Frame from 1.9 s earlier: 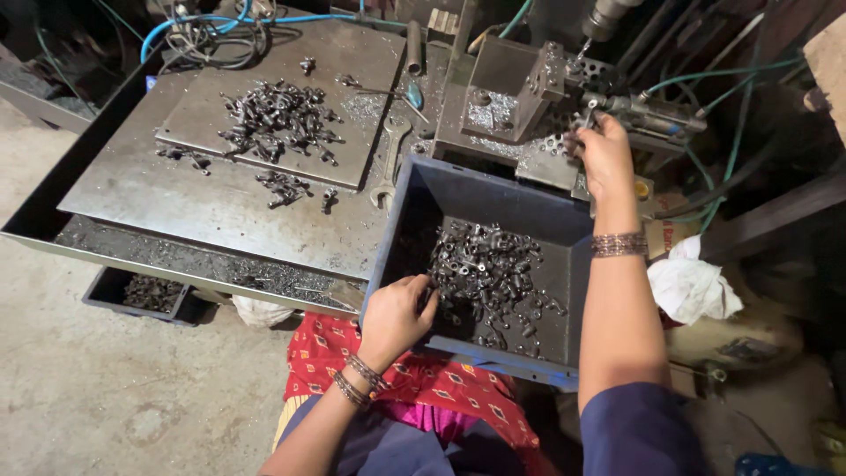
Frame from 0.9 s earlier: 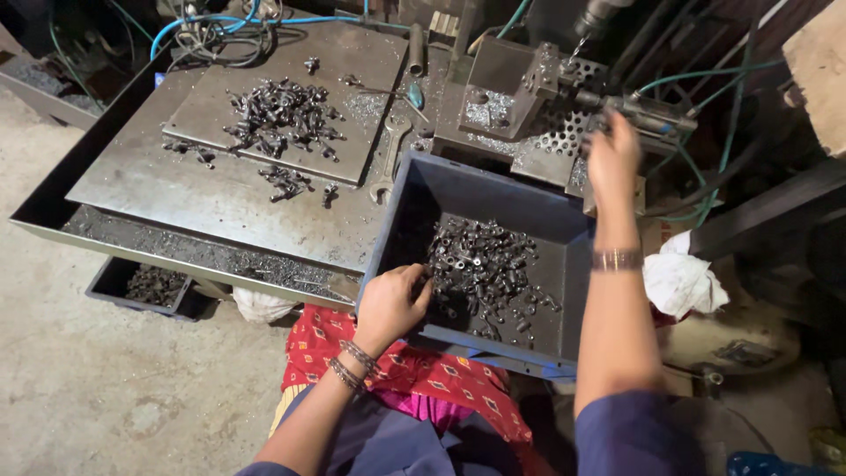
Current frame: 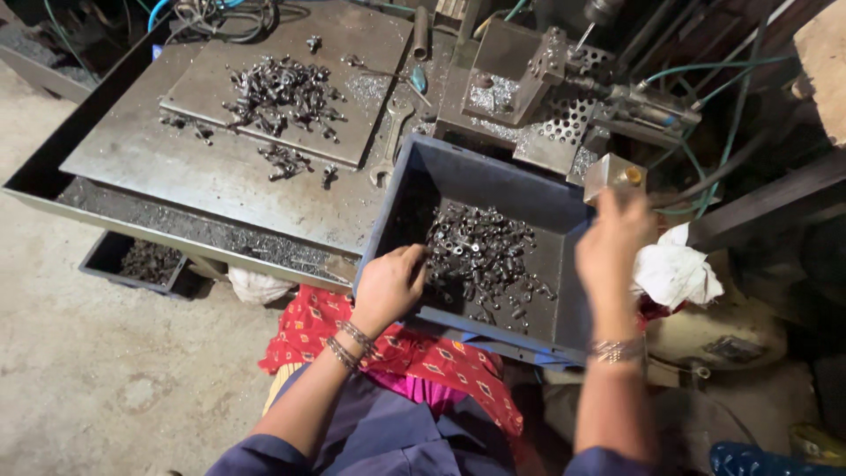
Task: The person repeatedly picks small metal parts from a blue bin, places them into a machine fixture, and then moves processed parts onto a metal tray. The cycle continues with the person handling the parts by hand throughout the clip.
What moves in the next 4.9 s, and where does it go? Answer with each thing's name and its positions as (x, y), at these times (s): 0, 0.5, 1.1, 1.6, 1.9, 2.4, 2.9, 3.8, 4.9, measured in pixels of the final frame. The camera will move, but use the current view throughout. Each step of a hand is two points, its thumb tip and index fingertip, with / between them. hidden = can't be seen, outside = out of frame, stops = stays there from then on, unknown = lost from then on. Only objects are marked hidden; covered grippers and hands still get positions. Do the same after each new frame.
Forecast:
handful of small dark metal parts: (284, 163) (284, 163) (289, 148) (309, 162) (312, 183) (313, 187) hidden hidden hidden
small dark metal lever part: hidden hidden (467, 257) (461, 253) (462, 260) (460, 264) (474, 269) (480, 255) (569, 104)
left hand: (427, 264)/(426, 253) (466, 257)/(459, 227) (336, 174)/(301, 143) (331, 166)/(316, 154) (324, 171)/(315, 166) (300, 160)/(318, 164) (435, 268)/(439, 245) (431, 269)/(435, 247) (422, 256)/(423, 233)
right hand: (599, 223)/(597, 187) (445, 300)/(451, 272) (455, 262)/(461, 241) (451, 261)/(456, 241) (450, 266)/(456, 246) (447, 270)/(454, 251) (459, 275)/(477, 250) (489, 251)/(483, 243) (590, 65)/(580, 82)

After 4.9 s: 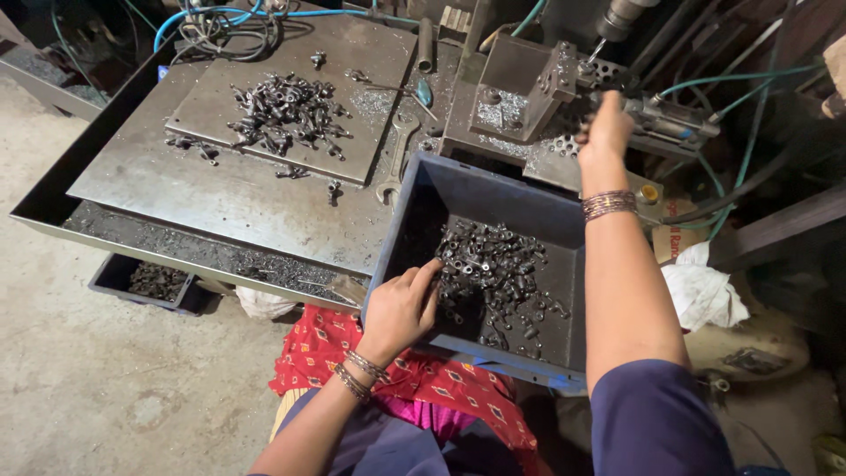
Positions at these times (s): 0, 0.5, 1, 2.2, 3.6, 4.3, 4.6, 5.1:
small dark metal lever part: (587, 122) (598, 110) (587, 97) hidden hidden hidden hidden hidden
small dark metal lever part: hidden hidden hidden hidden (522, 279) (507, 286) (494, 288) (489, 291)
left hand: (437, 288)/(437, 263) (437, 285)/(437, 261) (436, 283)/(436, 259) (436, 302)/(434, 289) (427, 288)/(431, 278) (437, 292)/(437, 283) stops
right hand: (609, 82)/(598, 99) (593, 114)/(592, 96) (594, 84)/(581, 84) (496, 289)/(494, 257) (521, 280)/(521, 275) (520, 284)/(500, 278) (509, 292)/(505, 281) (497, 300)/(497, 282)

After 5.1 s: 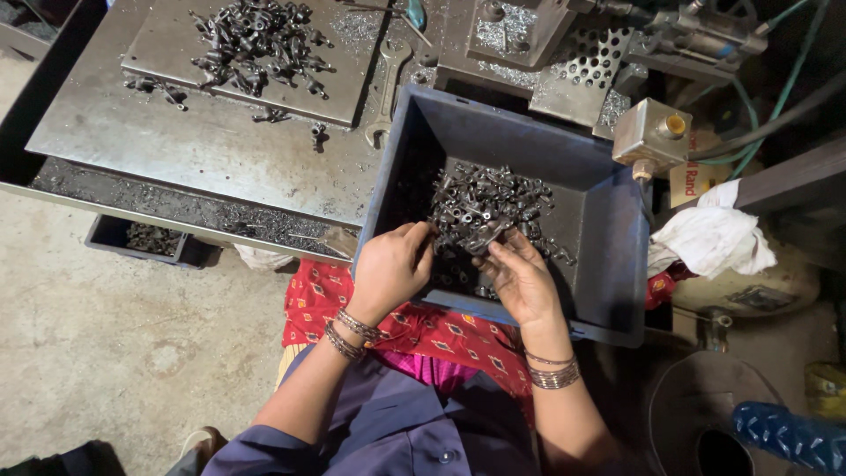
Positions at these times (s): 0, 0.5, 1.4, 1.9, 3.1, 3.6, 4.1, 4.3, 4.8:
small dark metal lever part: (488, 238) (483, 247) (490, 254) (487, 258) hidden hidden hidden hidden hidden
right hand: (496, 247)/(497, 228) (500, 250)/(503, 235) (504, 256)/(494, 238) (500, 263)/(500, 243) (591, 64)/(593, 80) outside (674, 102)/(678, 80) (686, 143)/(674, 125) (580, 193)/(588, 157)

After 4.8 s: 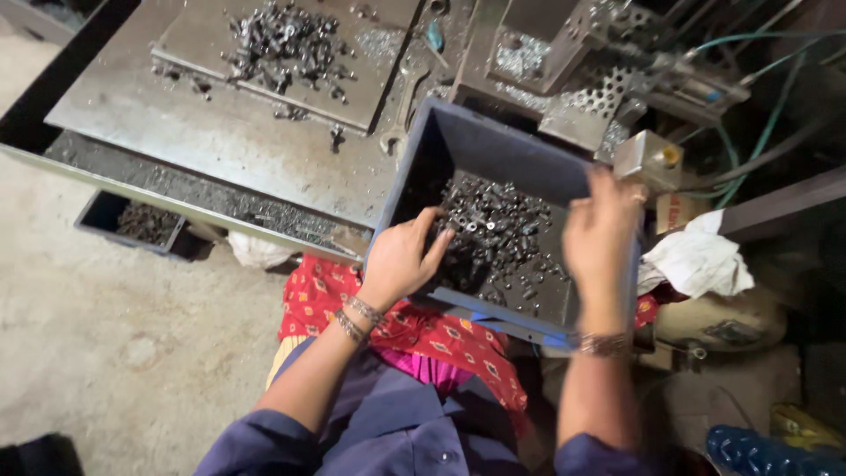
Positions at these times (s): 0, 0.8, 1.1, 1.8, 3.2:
right hand: (582, 204)/(592, 172) (456, 244)/(457, 231) (464, 244)/(462, 228) (472, 240)/(468, 229) (452, 248)/(450, 240)

